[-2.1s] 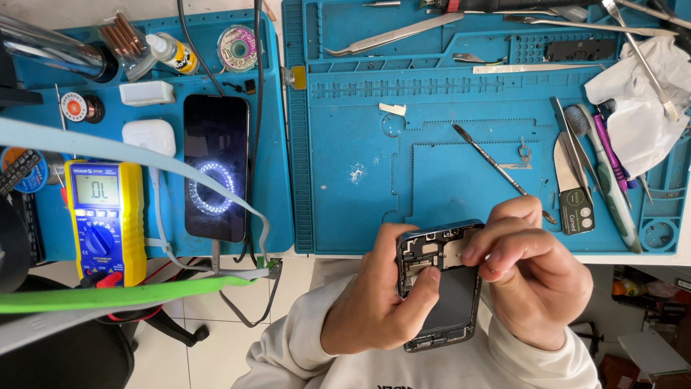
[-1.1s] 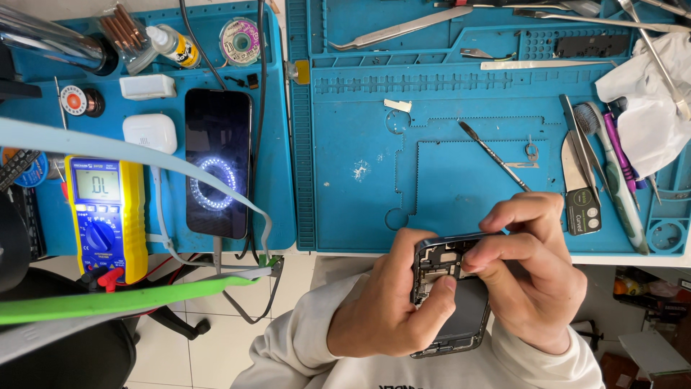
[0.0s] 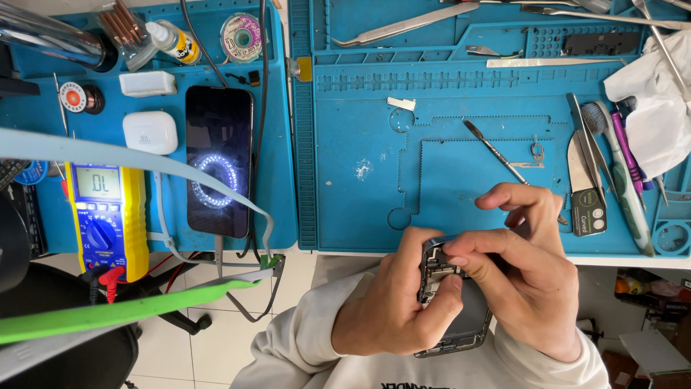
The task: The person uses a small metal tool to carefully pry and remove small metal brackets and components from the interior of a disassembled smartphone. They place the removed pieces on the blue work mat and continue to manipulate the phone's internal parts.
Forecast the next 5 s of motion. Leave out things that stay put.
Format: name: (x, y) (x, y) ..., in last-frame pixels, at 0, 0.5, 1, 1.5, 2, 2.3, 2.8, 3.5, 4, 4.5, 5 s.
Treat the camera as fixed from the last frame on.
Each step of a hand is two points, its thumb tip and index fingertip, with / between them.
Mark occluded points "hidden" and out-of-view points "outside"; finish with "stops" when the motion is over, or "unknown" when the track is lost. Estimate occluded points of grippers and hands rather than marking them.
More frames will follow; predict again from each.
disassembled smartphone: (453, 294) (452, 289) (447, 284) (443, 286) (442, 281) (442, 281) (416, 248) (427, 229) stops
double-ended metal spudger: (513, 170) (513, 170) (513, 170) (513, 170) (513, 170) (513, 170) (525, 175) (625, 164) (567, 194) (539, 214) (525, 225)
left hand: (452, 280)/(448, 247) (449, 272)/(442, 241) (442, 260)/(439, 236) (437, 260)/(435, 240) (440, 253)/(431, 250) (440, 247)/(435, 243) (402, 212)/(415, 192) (435, 202)/(429, 153) (434, 198)/(430, 166) (432, 201)/(425, 166) (434, 207)/(425, 169)
right hand: (457, 245)/(451, 246) (470, 237)/(471, 230) (488, 176)/(484, 178) (489, 180)/(485, 181) (507, 175)/(507, 174) (520, 181)/(513, 176) (533, 187)/(535, 177) (580, 181)/(635, 135) (492, 189)/(526, 188) (478, 202)/(509, 205) (468, 210)/(484, 213)

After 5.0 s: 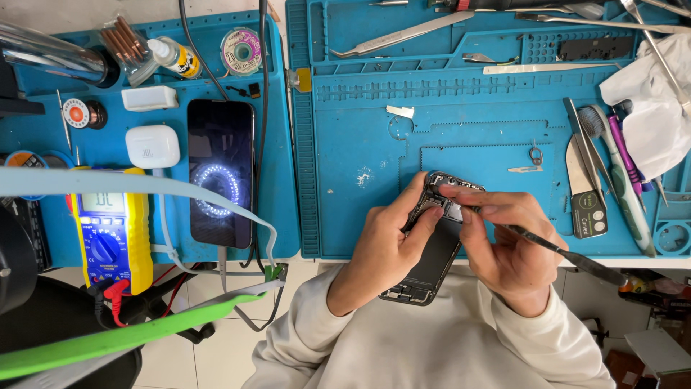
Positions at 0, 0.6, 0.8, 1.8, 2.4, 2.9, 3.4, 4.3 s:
double-ended metal spudger: (529, 234) (509, 213) (511, 204) (484, 190) (492, 194) (489, 186) (486, 190) (501, 173)
left hand: (436, 214)/(427, 175) (435, 207)/(427, 170) (435, 205)/(424, 160) (435, 203)/(428, 156) stops
right hand: (470, 217)/(486, 220) (461, 203)/(459, 202) (457, 195)/(455, 179) (453, 193)/(454, 184) (459, 192)/(454, 192) (463, 187)/(459, 186) (455, 191)/(457, 186) (465, 186)/(467, 176)

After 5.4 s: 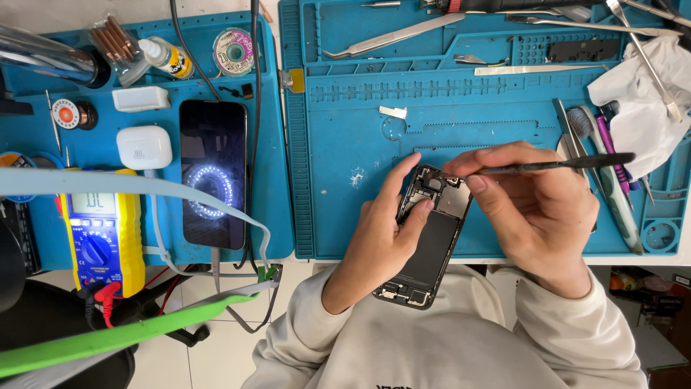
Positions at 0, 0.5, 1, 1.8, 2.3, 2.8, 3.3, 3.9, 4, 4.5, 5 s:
double-ended metal spudger: (531, 166) (444, 191) (424, 191) (485, 127) (494, 111) (506, 123) (514, 114) stops
left hand: (427, 201)/(423, 157) (428, 202)/(420, 162) (425, 202)/(423, 173) (430, 203)/(424, 169) (428, 208)/(419, 177) (425, 209)/(417, 183) (428, 205)/(419, 177) (428, 205)/(420, 174) (427, 206)/(420, 173) (431, 205)/(421, 172) (431, 207)/(427, 176)
right hand: (473, 183)/(485, 163) (439, 192)/(429, 178) (426, 180)/(426, 175) (475, 130)/(491, 125) (483, 127)/(478, 96) (509, 130)/(507, 120) (435, 188)/(429, 174) (419, 184)/(426, 176) (422, 175)/(428, 177) (415, 188)/(430, 175) (460, 158)/(471, 153)

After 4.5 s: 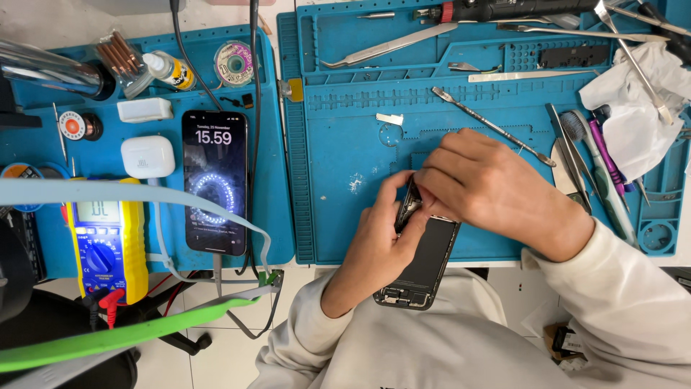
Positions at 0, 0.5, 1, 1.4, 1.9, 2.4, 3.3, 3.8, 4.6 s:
disassembled smartphone: (420, 241) (424, 240) (429, 239) (427, 240) (428, 240) (439, 255) (461, 270) (462, 268) (461, 259)
small flat metal blade: (510, 172) (510, 172) (510, 172) (510, 172) (507, 177) (531, 203) (470, 239) (466, 240) (464, 237)
left hand: (428, 209)/(418, 177) (428, 211)/(424, 181) (431, 216)/(426, 188) (426, 214)/(418, 185) (429, 216)/(421, 187) (435, 234)/(422, 212) (455, 265)/(437, 240) (457, 265)/(439, 244) (458, 260)/(439, 247)
right hand: (411, 193)/(426, 179) (456, 162)/(466, 157) (491, 146)/(465, 139) (578, 130)/(579, 120) (528, 180)/(519, 175) (541, 214)/(540, 215) (482, 248)/(510, 253) (473, 244)/(501, 256) (460, 242)/(485, 254)

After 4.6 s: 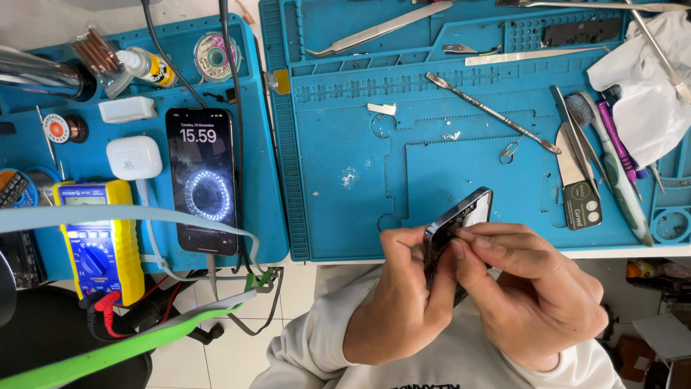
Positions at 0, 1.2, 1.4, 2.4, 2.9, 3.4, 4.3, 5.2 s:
disassembled smartphone: (456, 256) (464, 295) (464, 295) (408, 266) (405, 257) (434, 280) (446, 305) (447, 310)
small flat metal blade: (458, 233) hidden hidden (545, 193) (474, 188) (476, 204) (454, 240) (459, 247)
left hand: (453, 257)/(432, 244) (448, 279)/(425, 251) (447, 281)/(425, 253) (391, 237)/(377, 226) (393, 221)/(382, 214) (426, 246)/(415, 233) (445, 270)/(433, 250) (449, 274)/(438, 252)
right hand: (454, 238)/(480, 251) (514, 244)/(543, 242) (515, 243)/(545, 243) (558, 189)/(563, 179) (477, 181)/(471, 175) (487, 198)/(479, 201) (461, 227)/(450, 241) (461, 235)/(452, 244)

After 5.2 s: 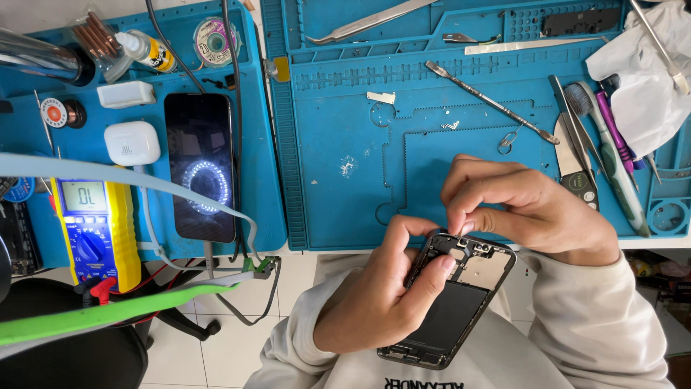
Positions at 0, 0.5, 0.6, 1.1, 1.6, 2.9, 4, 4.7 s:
disassembled smartphone: (446, 298) (432, 244) (427, 234) (423, 208) (414, 206) stops
small flat metal blade: (458, 234) (501, 168) (505, 172) (507, 172) (493, 182) (508, 168) stops
left hand: (448, 261)/(437, 241) (445, 224)/(442, 167) (443, 216)/(444, 160) (462, 228)/(448, 157) (435, 231)/(450, 152) (455, 185)/(458, 182) (447, 173)/(464, 166) (451, 173)/(459, 163)
right hand: (460, 222)/(452, 232) (516, 183)/(509, 183) (522, 182)/(517, 183) (558, 189)/(552, 185) (506, 181)/(496, 179) (520, 186)/(506, 182) (525, 179)/(520, 166) (512, 182)/(514, 171)

